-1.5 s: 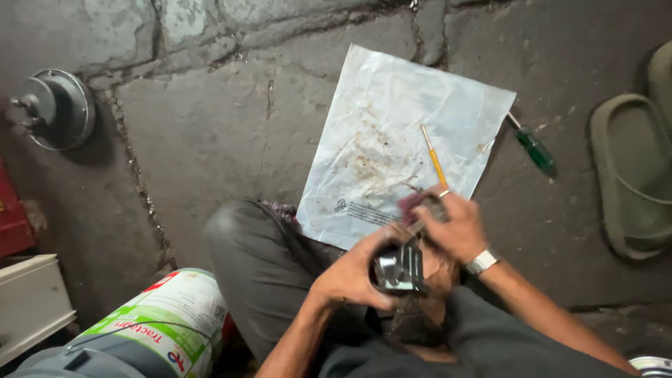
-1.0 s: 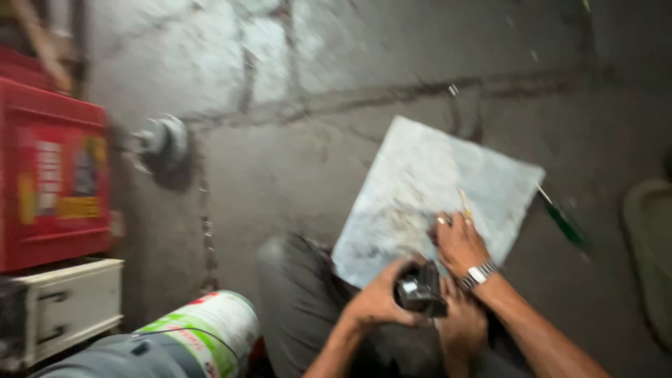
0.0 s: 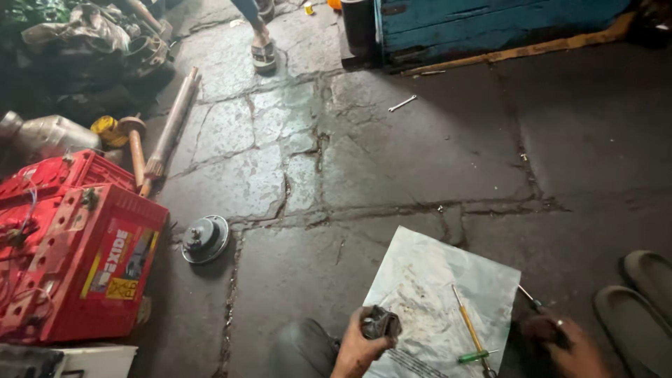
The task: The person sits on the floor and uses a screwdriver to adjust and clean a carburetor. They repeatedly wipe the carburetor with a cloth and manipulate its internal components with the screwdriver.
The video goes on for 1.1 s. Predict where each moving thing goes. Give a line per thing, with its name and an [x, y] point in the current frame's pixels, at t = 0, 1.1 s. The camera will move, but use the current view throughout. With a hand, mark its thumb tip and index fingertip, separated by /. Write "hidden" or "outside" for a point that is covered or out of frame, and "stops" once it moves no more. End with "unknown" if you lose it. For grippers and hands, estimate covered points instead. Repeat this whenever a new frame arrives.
black metal carburetor: [380, 324] [364, 275]
maroon cloth rag: [542, 329] [555, 254]
stained white plastic sheet: [441, 305] [450, 213]
left hand: [393, 339]/[374, 311] [379, 294]/[352, 257]
right hand: [535, 332]/[530, 296] [554, 238]/[547, 237]

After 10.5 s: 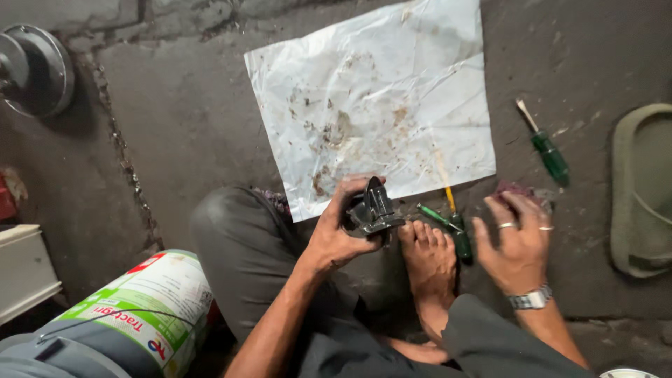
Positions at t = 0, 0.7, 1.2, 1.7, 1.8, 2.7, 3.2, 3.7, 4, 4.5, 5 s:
black metal carburetor: [371, 212] [384, 238] [390, 243] [389, 250] [389, 252] [391, 255] [393, 257] [391, 248] [386, 247] [389, 248] [382, 248]
small green screwdriver: [438, 217] [497, 201] [442, 205] [453, 203] [455, 203] [445, 204] [446, 228] [442, 216] [430, 213] [435, 222] [420, 221]
left hand: [383, 241]/[374, 188] [383, 276]/[399, 215] [394, 281]/[405, 218] [393, 289]/[404, 226] [391, 291]/[403, 228] [392, 291]/[403, 236] [389, 294]/[404, 235] [399, 281]/[393, 219] [395, 280]/[390, 222] [396, 276]/[391, 221] [390, 281]/[386, 221]
right hand: [477, 217]/[489, 196] [490, 201]/[509, 172] [431, 208]/[457, 168] [448, 205]/[479, 160] [451, 202]/[482, 159] [439, 208]/[464, 167] [444, 229]/[478, 199] [434, 211]/[459, 193] [433, 217]/[435, 205] [434, 221]/[441, 210] [431, 222]/[428, 216]

